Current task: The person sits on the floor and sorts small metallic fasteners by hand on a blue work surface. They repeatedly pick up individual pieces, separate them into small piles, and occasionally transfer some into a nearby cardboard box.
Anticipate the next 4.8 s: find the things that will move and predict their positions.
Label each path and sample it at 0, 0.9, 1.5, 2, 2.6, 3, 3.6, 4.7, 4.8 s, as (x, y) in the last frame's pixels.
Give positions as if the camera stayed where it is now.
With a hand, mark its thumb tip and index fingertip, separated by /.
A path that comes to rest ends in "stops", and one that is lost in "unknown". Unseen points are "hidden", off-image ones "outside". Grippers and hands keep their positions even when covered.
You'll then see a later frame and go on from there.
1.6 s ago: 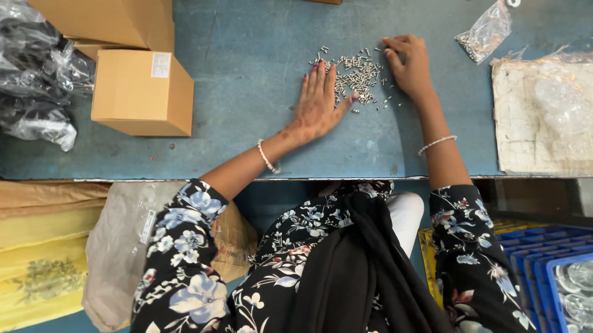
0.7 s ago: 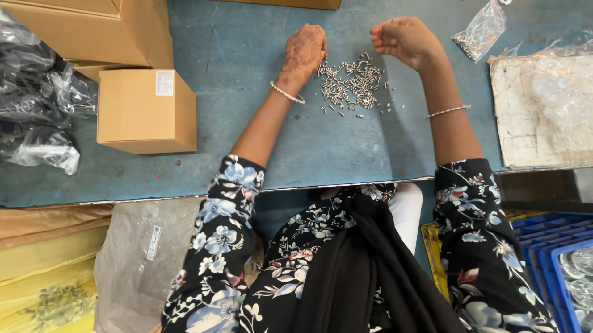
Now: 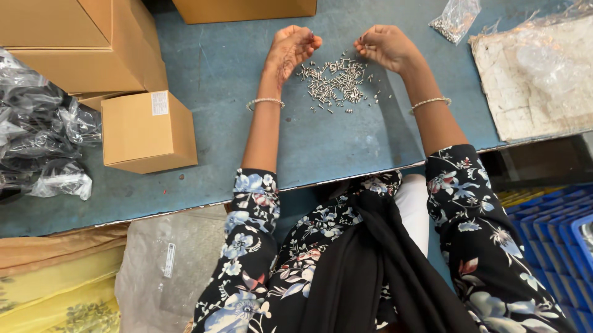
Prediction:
handful of small metal screws: (306, 44) (312, 48) (315, 50) (307, 52) (297, 55) (289, 56) (278, 59) (301, 66) (302, 66)
left hand: (307, 31)/(306, 37) (343, 58)/(334, 41) (311, 31)/(315, 40) (330, 60)/(328, 57) (298, 34)/(298, 44) (299, 62)/(287, 65) (278, 42)/(279, 51) (313, 52)/(308, 55) (316, 62)/(307, 66)
right hand: (363, 37)/(364, 39) (365, 48)/(361, 51) (354, 45)/(353, 50) (339, 67)/(343, 64) (336, 54)/(338, 55) (316, 56)/(312, 64) (307, 73)/(308, 72) (332, 76)/(334, 72) (332, 76)/(333, 73)

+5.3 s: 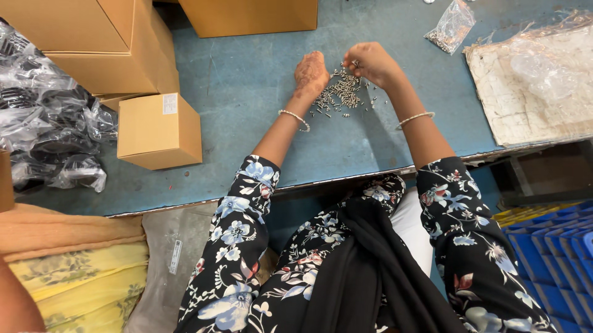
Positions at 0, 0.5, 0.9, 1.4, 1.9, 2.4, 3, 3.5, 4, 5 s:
handful of small metal screws: (313, 72) (316, 73) (319, 74) (306, 73) (297, 73) (287, 83) (285, 89) (291, 88) (298, 91) (296, 96)
left hand: (322, 68)/(320, 62) (327, 73)/(320, 63) (318, 64)/(324, 70) (295, 58)/(303, 58) (287, 60)/(289, 58) (285, 75)/(286, 64) (283, 83)/(283, 66) (289, 73)/(293, 80) (287, 79)/(299, 75) (287, 85)/(293, 78)
right hand: (349, 55)/(347, 59) (338, 73)/(340, 73) (341, 60)/(338, 66) (299, 50)/(294, 48) (287, 49)/(282, 56) (312, 94)/(317, 92) (313, 88)/(314, 86) (319, 97)/(325, 93) (298, 82)/(295, 76) (305, 84)/(303, 80)

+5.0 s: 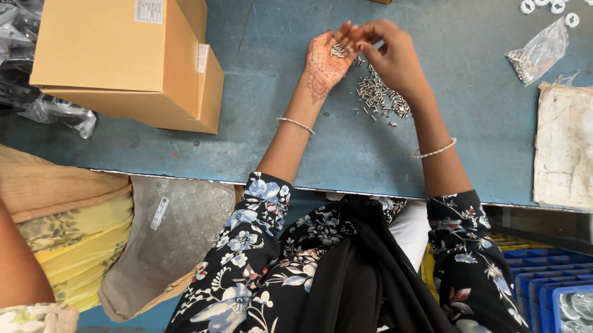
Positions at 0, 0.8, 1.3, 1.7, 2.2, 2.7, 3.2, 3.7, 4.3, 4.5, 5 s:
handful of small metal screws: (338, 51) (339, 52) (346, 54) (351, 56) (359, 59) hidden hidden hidden hidden hidden (391, 38)
left hand: (331, 33)/(343, 28) (337, 31)/(335, 42) (374, 75)/(371, 76) (366, 77)/(363, 73) (366, 36)/(361, 52) (399, 75)/(394, 75) (399, 71)/(398, 68) (399, 46)/(399, 34) (401, 49)/(401, 38) (406, 49)/(394, 45) (405, 18)/(410, 26)
right hand: (364, 45)/(363, 39) (379, 82)/(381, 78) (382, 92)/(388, 89) (380, 95)/(383, 93) (417, 71)/(418, 71) (409, 86)/(412, 83) (402, 78)/(411, 75) (450, 53)/(448, 55) (430, 63)/(432, 62) (424, 66)/(425, 64) (423, 71)/(425, 69)

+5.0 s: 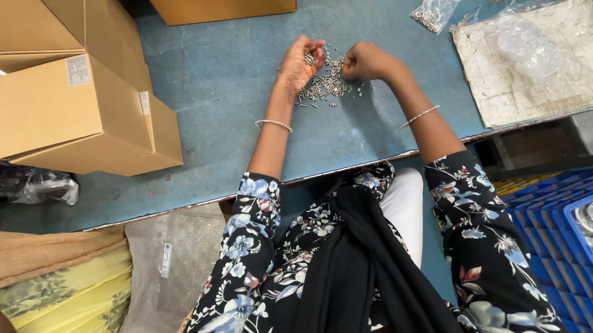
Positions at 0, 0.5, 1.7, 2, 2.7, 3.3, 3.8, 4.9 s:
handful of small metal screws: (309, 58) hidden (298, 60) (301, 63) (292, 67) hidden hidden (300, 71)
left hand: (313, 39)/(320, 44) (329, 49)/(325, 49) (300, 42)/(303, 54) (301, 46)/(304, 54) (292, 48)/(299, 55) (323, 84)/(324, 81) (318, 90)/(318, 89) (302, 51)/(304, 61)
right hand: (348, 75)/(350, 72) (357, 52)/(352, 54) (346, 59)/(345, 57) (344, 47)/(345, 50) (342, 69)/(343, 64) (341, 65)/(344, 65) (338, 74)/(334, 77) (335, 88)/(335, 83)

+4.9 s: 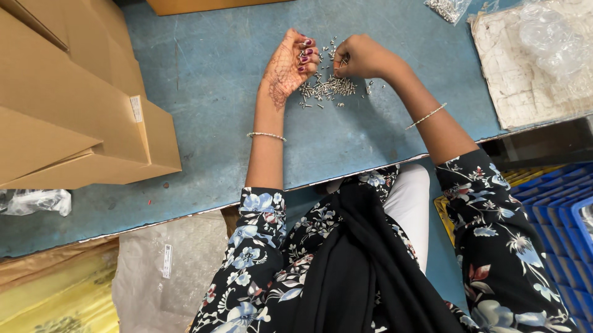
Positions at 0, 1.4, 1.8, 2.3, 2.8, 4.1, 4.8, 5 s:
pile of small metal screws: (328, 85) (328, 85) (328, 85) (328, 85) (328, 85) (328, 85) (314, 77) (314, 78)
handful of small metal screws: (302, 56) (298, 54) (303, 55) (302, 60) (300, 53) (312, 57) (265, 60) (265, 62)
left hand: (305, 32)/(307, 44) (286, 35)/(309, 22) (293, 39)/(302, 35) (297, 42)/(298, 47) (290, 37)/(307, 18) (304, 41)/(320, 29) (254, 41)/(257, 51) (253, 42)/(256, 54)
right hand: (339, 75)/(339, 69) (333, 54)/(336, 51) (310, 49)/(301, 45) (336, 60)/(338, 56) (333, 56)/(338, 51) (327, 35)/(323, 30) (322, 132)/(321, 95) (318, 113)/(318, 77)

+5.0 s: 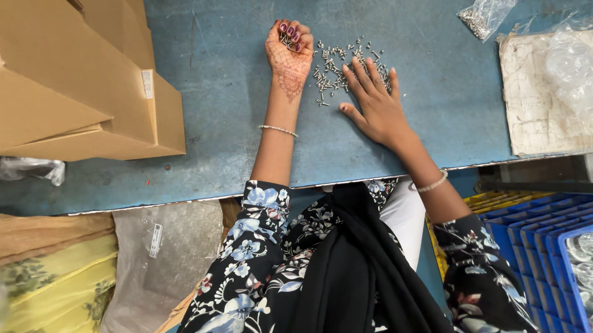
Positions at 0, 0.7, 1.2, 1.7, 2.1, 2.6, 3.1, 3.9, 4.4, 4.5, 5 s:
pile of small metal screws: (350, 70) (336, 79) stops
handful of small metal screws: (289, 42) (278, 44) (269, 45) (273, 43) (273, 43) (274, 41) stops
left hand: (280, 18)/(282, 32) (263, 17)/(269, 37) (253, 20)/(260, 40) (257, 17)/(263, 36) (257, 17)/(263, 38) (259, 15)/(265, 35) stops
right hand: (340, 107)/(346, 68) (337, 93)/(340, 90) (302, 76)/(303, 70) (324, 94)/(321, 88) (331, 62)/(330, 62) (326, 81)/(324, 77) (327, 63)/(326, 63) (323, 74)/(322, 72) (359, 83)/(361, 78) (361, 86)/(361, 78) (362, 88)/(365, 83)

